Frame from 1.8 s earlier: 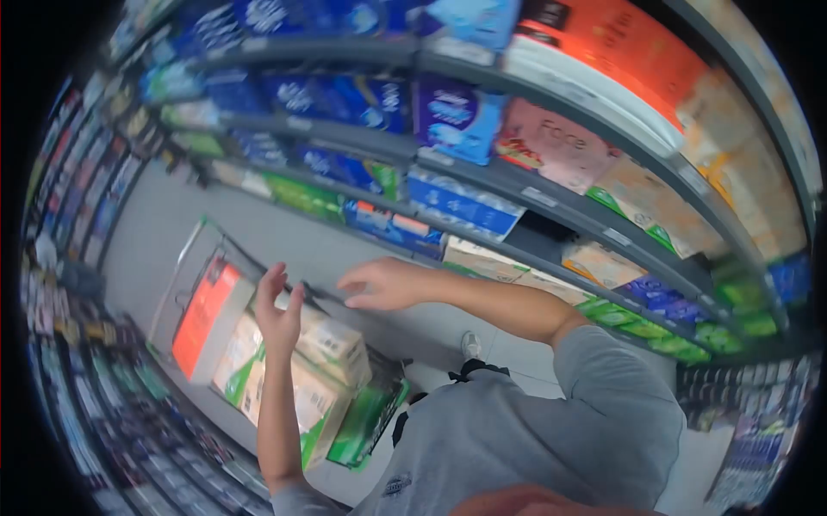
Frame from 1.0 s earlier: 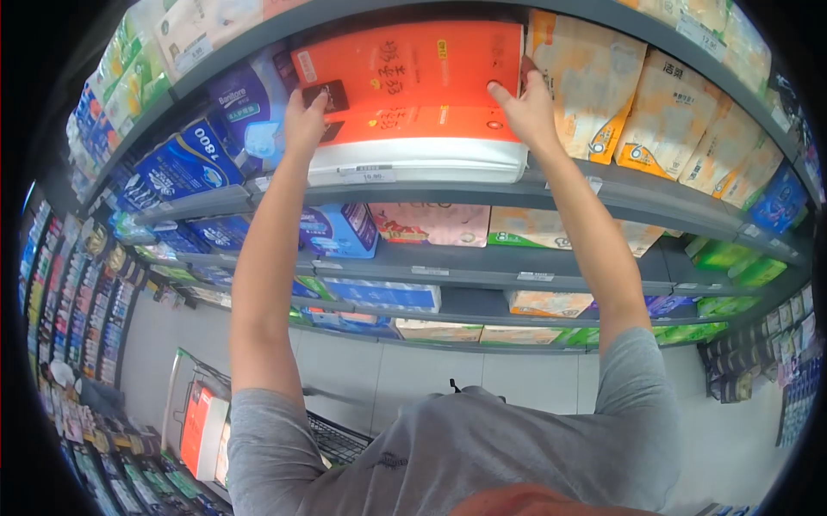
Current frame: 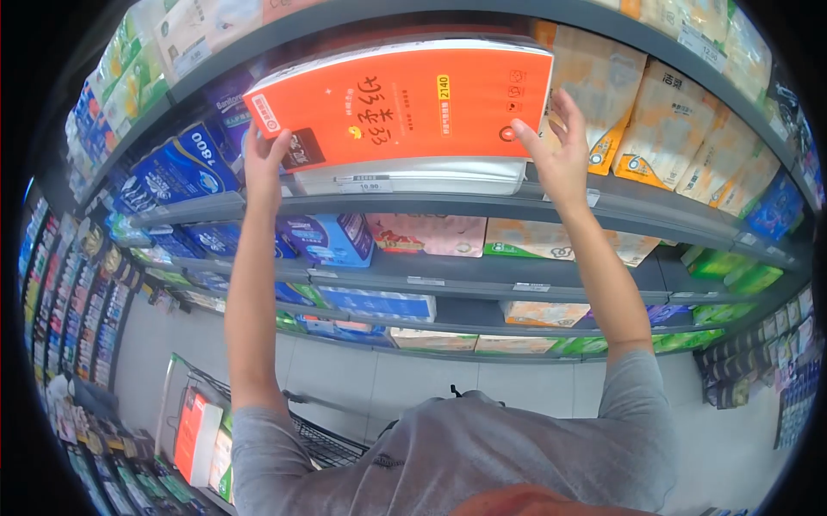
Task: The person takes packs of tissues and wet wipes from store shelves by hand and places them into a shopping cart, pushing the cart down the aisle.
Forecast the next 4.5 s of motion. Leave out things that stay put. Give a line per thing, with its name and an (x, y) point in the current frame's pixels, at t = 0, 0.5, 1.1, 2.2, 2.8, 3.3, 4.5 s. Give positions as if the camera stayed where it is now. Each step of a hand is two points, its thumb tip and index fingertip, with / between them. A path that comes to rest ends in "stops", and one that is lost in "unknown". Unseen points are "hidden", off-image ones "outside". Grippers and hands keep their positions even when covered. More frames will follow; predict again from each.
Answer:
orange tissue pack: (401, 106) (392, 130) (264, 337) (251, 447) (251, 455) (194, 427) (194, 427)
shopping cart with green trim: (226, 432) (226, 432) (226, 432) (226, 432) (226, 432) (226, 432) (178, 498)
left hand: (286, 129)/(269, 115) (288, 197)/(280, 166) (193, 434)/(185, 423) (201, 503)/(204, 499) (199, 499)/(203, 492) (216, 511)/(225, 509) outside
right hand: (519, 121)/(559, 92) (490, 167)/(518, 119) (270, 315)/(266, 290) (203, 433)/(215, 433) (199, 430)/(216, 429) (240, 426)/(238, 417) (346, 496)/(338, 470)

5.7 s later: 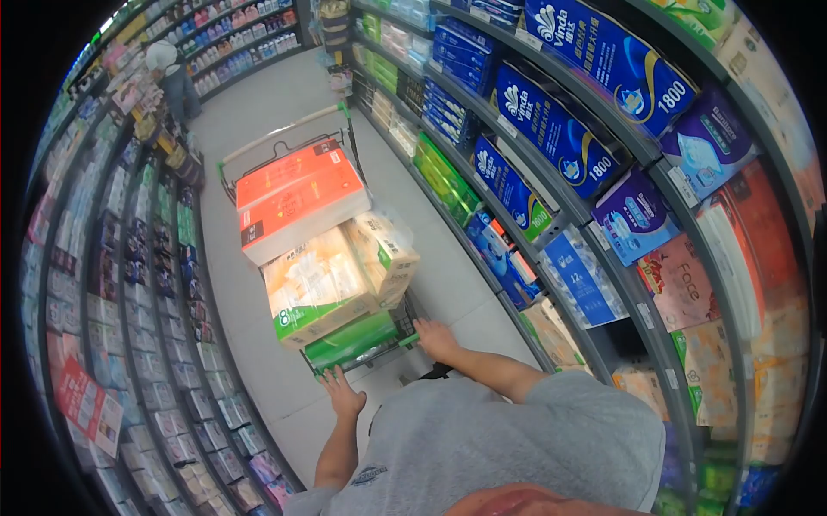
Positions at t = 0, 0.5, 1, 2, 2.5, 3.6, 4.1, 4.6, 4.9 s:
shopping cart with green trim: (323, 258) (309, 229) (299, 196) (276, 149) (269, 122) (271, 88) (267, 77) (274, 58) (328, 24)
left hand: (361, 395)/(335, 367) (345, 357)/(319, 334) (341, 313)/(316, 298) (298, 239)/(281, 226) (283, 204)/(271, 191) (278, 153)/(270, 152) (273, 139)/(268, 137) (287, 96)/(288, 100) (323, 50)/(328, 49)
right hand: (419, 343)/(417, 322) (400, 305)/(396, 287) (388, 262)/(384, 246) (342, 200)/(342, 189) (325, 169)/(326, 158) (314, 124)/(315, 117) (310, 114)/(311, 110) (313, 102)/(315, 102) (363, 59)/(366, 60)

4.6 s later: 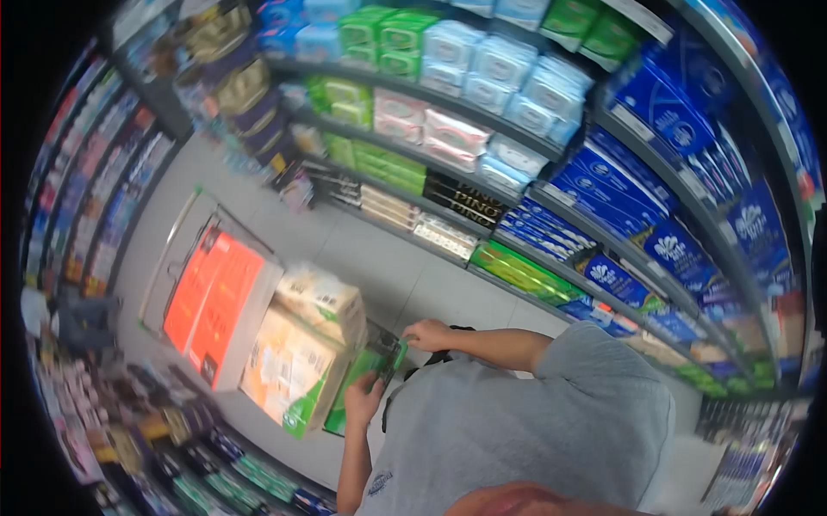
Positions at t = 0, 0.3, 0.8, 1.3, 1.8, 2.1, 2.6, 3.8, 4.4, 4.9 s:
blue Vinda tissue pack: (662, 110) (662, 110) (662, 110) (672, 109) (673, 110) (694, 115) (561, 151) (271, 425) (253, 418) (256, 404)
left hand: (380, 382)/(373, 376) (422, 283)/(418, 265) (646, 109)/(635, 69) (652, 98)/(640, 82) (650, 93)/(642, 78) (666, 96)/(658, 77) (558, 181)/(502, 108) (298, 447)/(300, 447) (290, 444)/(276, 454) (279, 444)/(264, 465)
right hand: (412, 345)/(406, 337) (485, 244)/(485, 239) (695, 150)/(719, 156) (696, 142)/(709, 142) (701, 141)/(709, 137) (719, 150)/(737, 147) (629, 171)/(631, 141) (246, 389)/(257, 369) (272, 412)/(269, 394) (344, 405)/(339, 397)

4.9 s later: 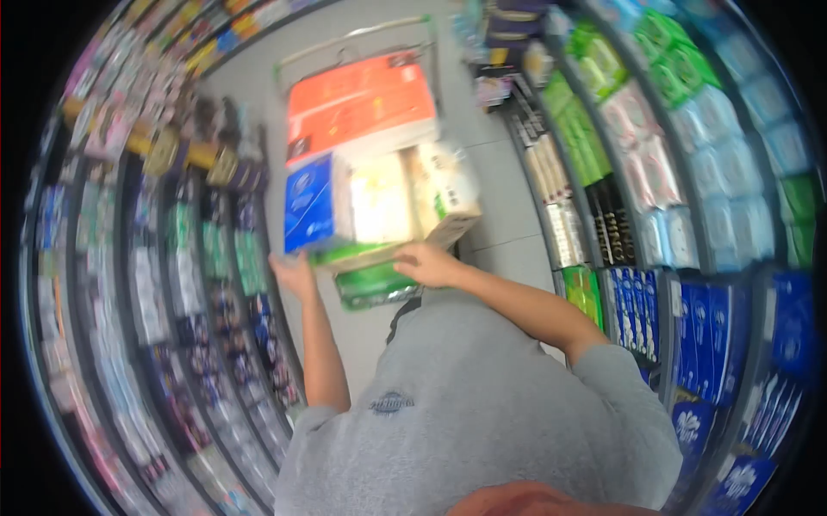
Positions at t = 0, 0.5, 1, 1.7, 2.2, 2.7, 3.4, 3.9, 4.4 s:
blue Vinda tissue pack: hidden hidden hidden hidden hidden (796, 365) (563, 251) (387, 225) (370, 200)
left hand: (300, 249)/(270, 253) (512, 171)/(511, 144) unknown
right hand: (395, 269)/(396, 260) (603, 268)/(602, 256) unknown

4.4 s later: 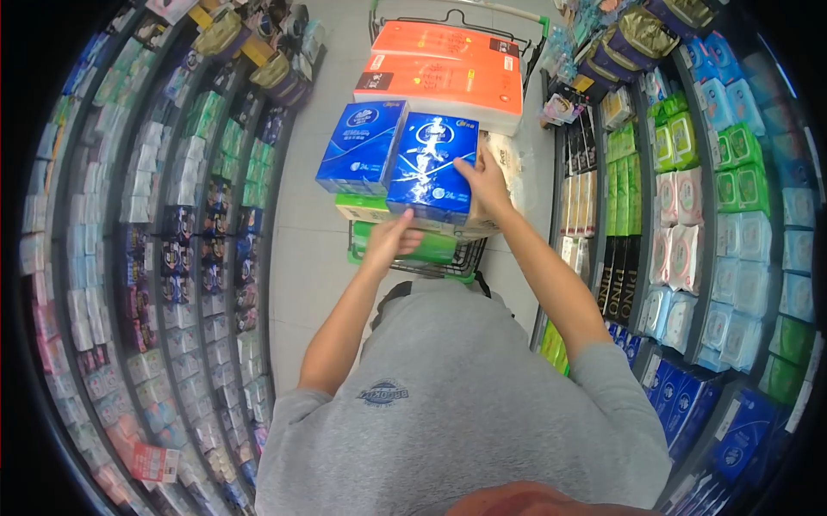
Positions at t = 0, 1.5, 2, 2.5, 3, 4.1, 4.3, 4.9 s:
blue Vinda tissue pack: (434, 165) (438, 150) stops
blue Vinda tissue pack: (740, 441) (740, 441) (740, 441) (740, 441) (740, 441) (743, 444) (743, 440) (736, 457)
left hand: (406, 211)/(411, 223) (332, 163)/(330, 165) (327, 169)/(312, 172) (359, 171)/(328, 164) (624, 241)/(639, 219) (752, 420)/(769, 401) (748, 413)/(757, 404) (740, 423)/(756, 414)
right hand: (456, 161)/(469, 143) (452, 198)/(480, 173) (460, 202)/(485, 183) (487, 230)/(496, 215) (643, 347)/(650, 338) (728, 470)/(723, 491) (725, 471)/(720, 490) (712, 493)/(707, 512)

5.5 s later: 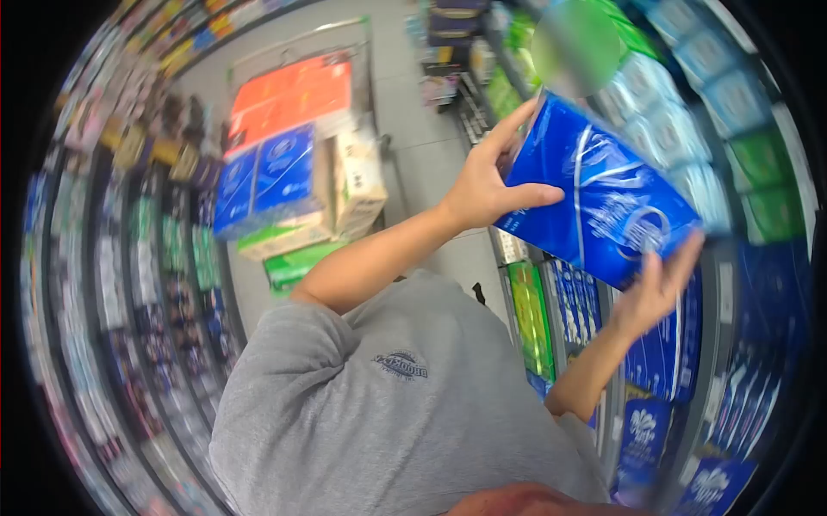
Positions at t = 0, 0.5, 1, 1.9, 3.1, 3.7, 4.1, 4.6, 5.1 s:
shopping cart with green trim: (304, 168) (304, 168) (304, 168) (304, 168) (313, 169) (321, 161) (318, 166) (315, 169) (322, 191)
blue Vinda tissue pack: (597, 193) (389, 221) (362, 188) (321, 151) (333, 152) stops
left hand: (558, 202)/(536, 107) (349, 231)/(330, 220) (323, 220)/(340, 216) (303, 189)/(331, 203) (320, 292)/(311, 282) (328, 283)/(323, 273) (328, 286)/(324, 276) (329, 300)/(325, 280) (356, 328)/(359, 305)
right hand: (653, 249)/(693, 230) (421, 211)/(423, 206) (363, 137)/(372, 142) (336, 150)/(346, 147) (487, 305)/(490, 304) (467, 326)/(467, 328) (463, 395)/(459, 404) (434, 371)/(435, 368) (399, 476)/(396, 478)

